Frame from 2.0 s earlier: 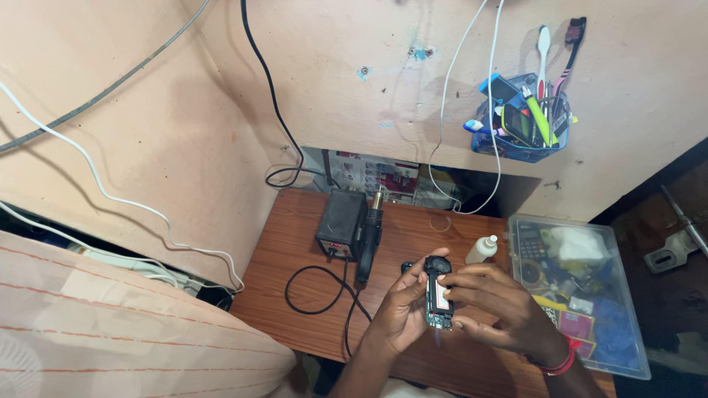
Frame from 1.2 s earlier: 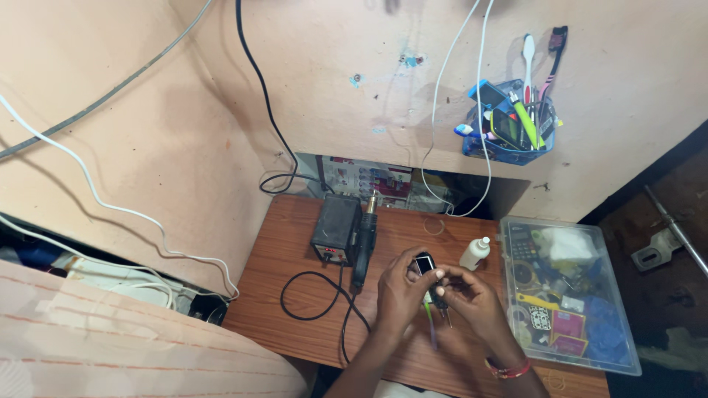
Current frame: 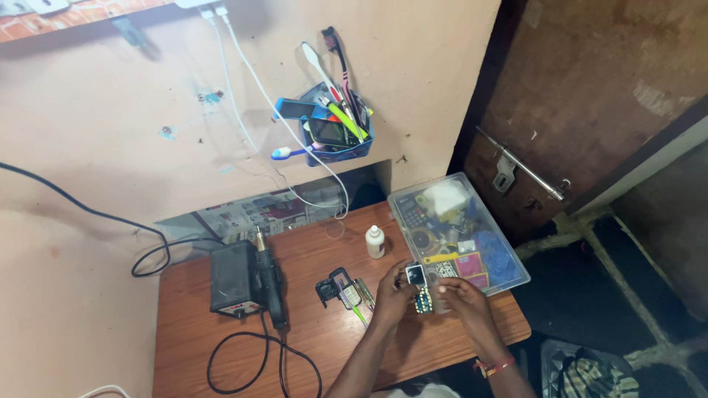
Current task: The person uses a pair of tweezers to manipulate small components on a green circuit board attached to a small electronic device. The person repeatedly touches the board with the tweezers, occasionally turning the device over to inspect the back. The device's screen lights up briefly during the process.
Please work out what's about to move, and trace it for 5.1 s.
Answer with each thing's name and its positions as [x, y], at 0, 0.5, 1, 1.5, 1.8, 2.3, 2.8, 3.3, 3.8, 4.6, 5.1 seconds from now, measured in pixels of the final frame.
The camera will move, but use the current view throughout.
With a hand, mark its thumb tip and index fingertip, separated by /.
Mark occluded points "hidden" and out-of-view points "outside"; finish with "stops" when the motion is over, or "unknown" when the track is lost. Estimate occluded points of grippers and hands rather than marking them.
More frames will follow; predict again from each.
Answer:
small phone circuit board with screen: [419, 287] [431, 281] [432, 276] [434, 282] [437, 283] [437, 283] [429, 284] [391, 287] [354, 285] [332, 283] [329, 277]
clear plastic toolbox lid: [456, 238] [481, 235] [564, 216] [581, 208] [579, 234] stops
metal tweezers: hidden hidden hidden hidden hidden hidden [502, 264] [444, 269] [420, 299] [391, 299] [388, 293]
left hand: [415, 289]/[410, 262] [428, 281]/[424, 259] [428, 275]/[425, 250] [431, 281]/[426, 259] [435, 281]/[431, 257] [434, 283]/[429, 258] [427, 282]/[420, 255] [388, 290]/[379, 256] [353, 286]/[340, 254] [330, 284]/[315, 251] [327, 278]/[312, 248]
right hand: [441, 291]/[437, 281] [443, 305]/[449, 279] [612, 271]/[632, 274] [613, 264]/[612, 269] [521, 277]/[520, 272] [485, 300]/[479, 297] [504, 268]/[504, 263] [444, 274]/[438, 267] [401, 296]/[408, 286] [375, 296]/[380, 287] [370, 289]/[374, 280]

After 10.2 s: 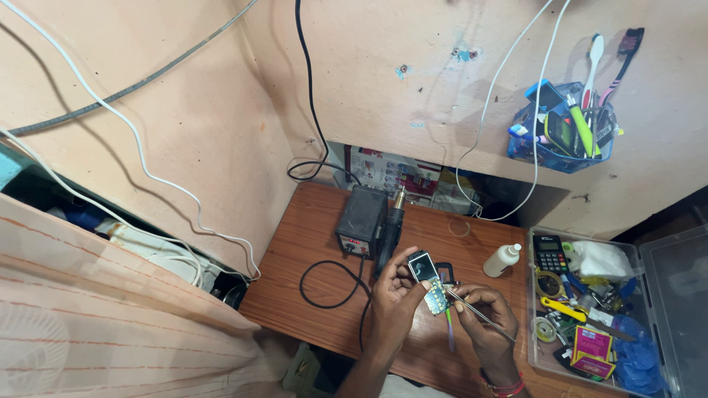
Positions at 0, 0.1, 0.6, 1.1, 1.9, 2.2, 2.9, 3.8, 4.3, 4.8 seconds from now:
small phone circuit board with screen: [428, 283] [428, 283] [429, 283] [429, 283] [429, 283] [430, 284] [438, 286] [447, 296] stops
metal tweezers: [481, 315] [481, 315] [482, 315] [482, 317] [481, 316] [481, 317] [487, 308] [494, 306] stops
left hand: [430, 283]/[417, 250] [430, 283]/[417, 250] [431, 283]/[418, 250] [433, 283]/[418, 251] [432, 284]/[419, 251] [433, 284]/[420, 251] [439, 287]/[428, 251] [438, 289]/[449, 265] [439, 291]/[455, 263] [442, 291]/[452, 259]
right hand: [460, 306]/[468, 299] [460, 306]/[467, 300] [460, 307]/[468, 300] [462, 307]/[469, 301] [461, 307]/[469, 300] [462, 307]/[470, 301] [460, 297]/[459, 281] stops

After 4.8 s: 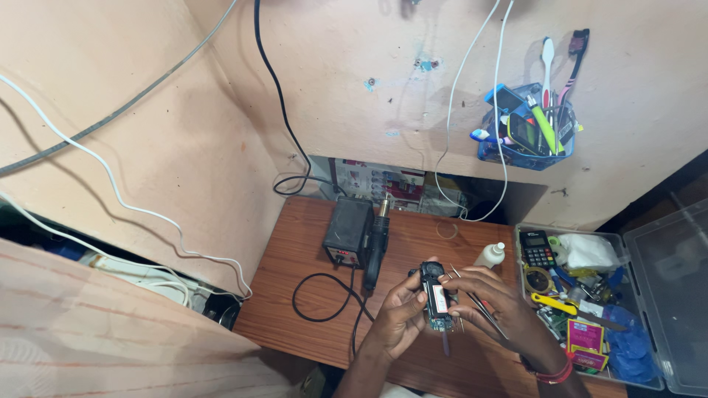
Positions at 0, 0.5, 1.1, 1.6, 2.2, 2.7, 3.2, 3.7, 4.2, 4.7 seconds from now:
small phone circuit board with screen: [436, 296] [439, 297] [442, 298] [445, 301] [447, 300] [450, 303] [455, 293] [465, 289] [454, 293] [451, 297]
metal tweezers: [481, 306] [479, 299] [479, 300] [477, 302] [478, 307] [482, 306] [490, 303] [500, 302] [493, 298] [489, 300]
left hand: [427, 292]/[436, 260] [430, 292]/[436, 262] [435, 296]/[440, 262] [439, 301]/[440, 265] [440, 299]/[441, 263] [445, 304]/[445, 268] [457, 302]/[448, 258] [473, 306]/[460, 256] [449, 293]/[449, 267] [451, 303]/[445, 272]
right hand: [453, 316]/[446, 284] [453, 293]/[445, 280] [454, 288]/[448, 283] [453, 288]/[451, 285] [447, 302]/[452, 286] [452, 308]/[457, 292] [458, 297]/[463, 289] [474, 286]/[469, 283] [466, 279]/[461, 282] [460, 284]/[456, 289]

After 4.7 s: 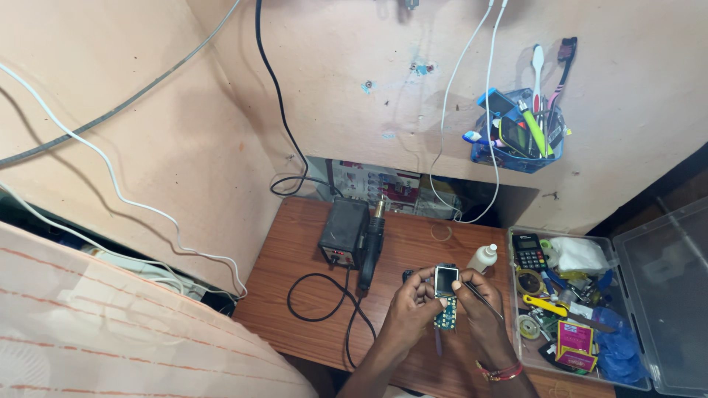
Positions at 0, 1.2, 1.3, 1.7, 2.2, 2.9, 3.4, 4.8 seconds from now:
small phone circuit board with screen: [446, 296] [432, 290] stops
metal tweezers: [483, 300] [497, 319] [490, 319] [481, 314] stops
left hand: [446, 302]/[440, 271] [432, 294]/[428, 281] stops
right hand: [455, 284]/[451, 289] [467, 313]/[468, 298] [460, 316]/[462, 302] [458, 312]/[462, 300] stops

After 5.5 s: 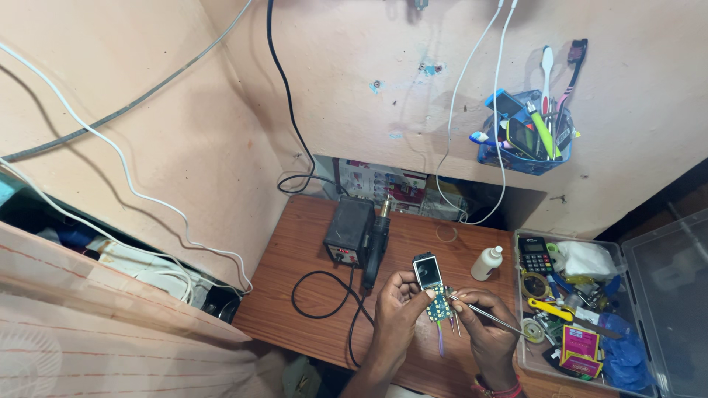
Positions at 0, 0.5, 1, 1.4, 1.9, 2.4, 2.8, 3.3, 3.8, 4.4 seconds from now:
metal tweezers: [486, 314] [485, 314] [485, 315] [488, 314] [508, 317] [496, 308] [487, 310] [484, 315] stops
right hand: [459, 307]/[464, 298] [458, 307]/[463, 298] [458, 307]/[461, 298] [460, 306]/[464, 297] [475, 305]/[477, 298] [468, 308]/[465, 303] [457, 308]/[454, 298] [453, 309]/[453, 299] stops

